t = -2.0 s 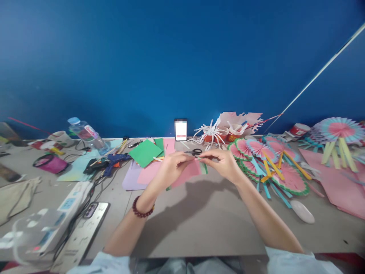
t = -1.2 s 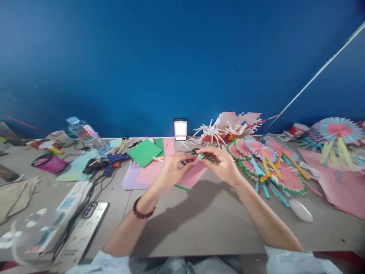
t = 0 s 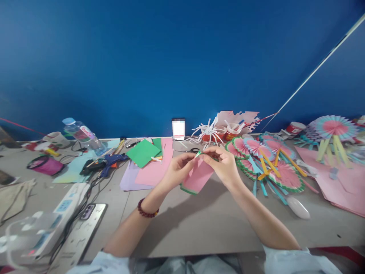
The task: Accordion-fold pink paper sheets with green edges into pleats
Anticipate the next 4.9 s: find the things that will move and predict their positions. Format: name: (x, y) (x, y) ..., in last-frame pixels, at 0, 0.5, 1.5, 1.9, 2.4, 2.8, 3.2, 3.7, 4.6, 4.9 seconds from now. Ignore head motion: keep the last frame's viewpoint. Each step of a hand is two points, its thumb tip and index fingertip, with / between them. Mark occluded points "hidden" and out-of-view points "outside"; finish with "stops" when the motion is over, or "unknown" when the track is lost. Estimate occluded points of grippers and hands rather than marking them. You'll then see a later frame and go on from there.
left hand: (198, 159)/(200, 159) (196, 161)/(200, 158) (194, 162)/(199, 159) (194, 164)/(198, 163) (194, 168)/(199, 167) (197, 166)/(200, 161) (195, 165)/(199, 164) stops
right hand: (201, 156)/(202, 155) (203, 160)/(201, 161) (201, 162)/(198, 162) (200, 164)/(199, 165) (201, 165)/(202, 168) (204, 163)/(204, 166) (203, 162)/(204, 165) (202, 163)/(201, 162) (201, 164)/(199, 163) (202, 163)/(197, 161)

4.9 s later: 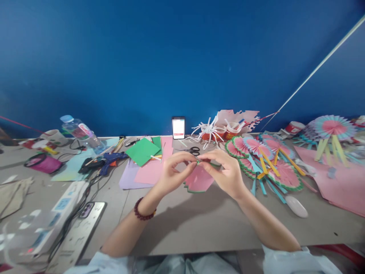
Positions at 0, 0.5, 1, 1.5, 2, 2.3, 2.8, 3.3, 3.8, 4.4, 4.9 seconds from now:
pink paper sheet with green edges: (198, 178) (196, 174) (192, 179) (192, 178) (194, 178) (193, 181) (194, 190) (193, 190) (196, 193) (194, 191) (192, 172)
left hand: (196, 163)/(198, 165) (198, 164)/(198, 160) (196, 159)/(194, 159) (194, 162)/(192, 159) (194, 163)/(191, 160) (194, 163)/(190, 161) (197, 170)/(192, 170) (200, 169)/(194, 171) (198, 170)/(194, 171) (198, 167)/(194, 168) (204, 176)/(196, 159)
right hand: (202, 162)/(198, 159) (202, 160)/(202, 162) (200, 157)/(198, 158) (200, 163)/(197, 160) (202, 162)/(196, 161) (200, 165)/(195, 162) (201, 171)/(200, 167) (201, 170)/(200, 167) (204, 173)/(201, 170) (202, 169)/(199, 167) (203, 160)/(201, 159)

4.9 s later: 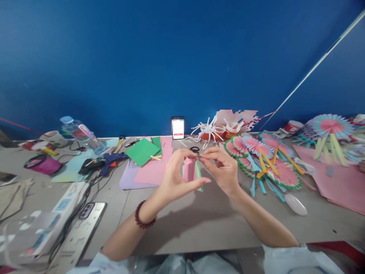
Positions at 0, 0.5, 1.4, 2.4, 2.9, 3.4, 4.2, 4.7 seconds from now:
pink paper sheet with green edges: (192, 170) (197, 156) (195, 182) (193, 183) (202, 177) (200, 176) (197, 175) (194, 169)
left hand: (203, 175)/(195, 158) (190, 165)/(196, 158) (195, 163)/(194, 163) (195, 163)/(195, 161) (193, 163)/(197, 165) (194, 166)/(200, 168) (197, 163)/(198, 161) (194, 160)/(194, 163)
right hand: (202, 159)/(200, 157) (201, 157)/(200, 155) (200, 163)/(198, 164) (200, 161)/(200, 162) (202, 162)/(199, 163) (203, 168)/(199, 164) (206, 155)/(207, 158) (204, 154)/(205, 156)

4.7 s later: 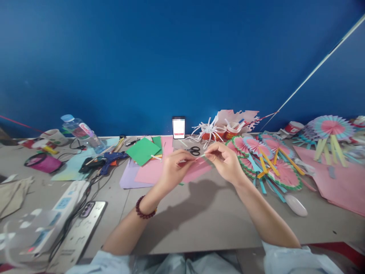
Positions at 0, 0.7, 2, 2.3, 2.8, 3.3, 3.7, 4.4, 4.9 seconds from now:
pink paper sheet with green edges: (197, 169) (198, 167) (197, 174) (198, 176) (198, 174) (199, 176) (199, 168) (198, 168) (199, 165)
left hand: (196, 160)/(196, 162) (194, 160)/(196, 160) (191, 162)/(193, 168) (191, 165)/(195, 169) (192, 166)/(193, 171) (190, 164)/(191, 169) (188, 163)/(190, 167) (193, 162)/(197, 159) (190, 158)/(192, 152)

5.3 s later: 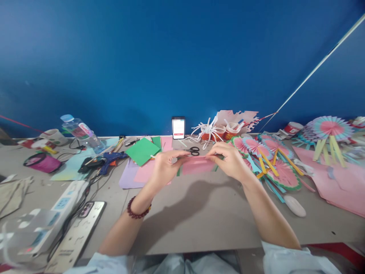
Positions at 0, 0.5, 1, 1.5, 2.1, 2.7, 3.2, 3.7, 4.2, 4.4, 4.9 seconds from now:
pink paper sheet with green edges: (197, 165) (198, 162) (194, 164) (194, 160) (193, 160) (193, 160) (192, 160) (192, 160) (191, 170) (188, 173) (187, 148)
left hand: (188, 157)/(190, 155) (187, 158)/(187, 144) (186, 159)/(191, 147) (190, 163)/(197, 153) (188, 161)/(190, 163) (188, 162)/(191, 165) (190, 162)/(191, 159) (189, 161)/(190, 163) (191, 164)/(191, 165) (189, 163)/(189, 167) (201, 167)/(192, 163)
right hand: (207, 155)/(207, 160) (206, 154)/(207, 158) (197, 160)/(194, 160) (196, 160)/(192, 160) (198, 161)/(192, 160) (198, 162)/(191, 160) (198, 161)/(192, 160) (196, 161)/(194, 163) (198, 160)/(194, 162) (193, 163)/(191, 163) (203, 147)/(207, 149)

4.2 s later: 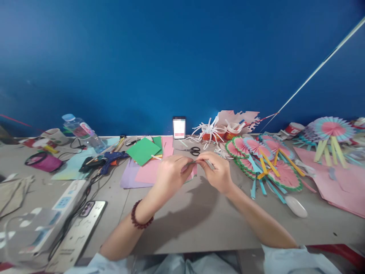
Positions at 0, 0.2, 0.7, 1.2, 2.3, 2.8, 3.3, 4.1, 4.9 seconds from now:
pink paper sheet with green edges: (193, 170) (189, 173) (189, 148) (194, 152) (188, 166) (188, 166) (188, 165) (188, 164) (192, 166)
left hand: (192, 164)/(193, 165) (190, 163)/(190, 167) (202, 167)/(194, 163) (181, 159)/(185, 161) (183, 173)/(184, 175) (183, 171)/(184, 174) (186, 173)/(184, 174) (185, 171)/(184, 171) (188, 171)/(188, 168)
right hand: (199, 160)/(195, 162) (194, 163)/(193, 163) (204, 147)/(208, 149) (203, 150)/(204, 149) (200, 172)/(199, 173) (201, 169)/(199, 170) stops

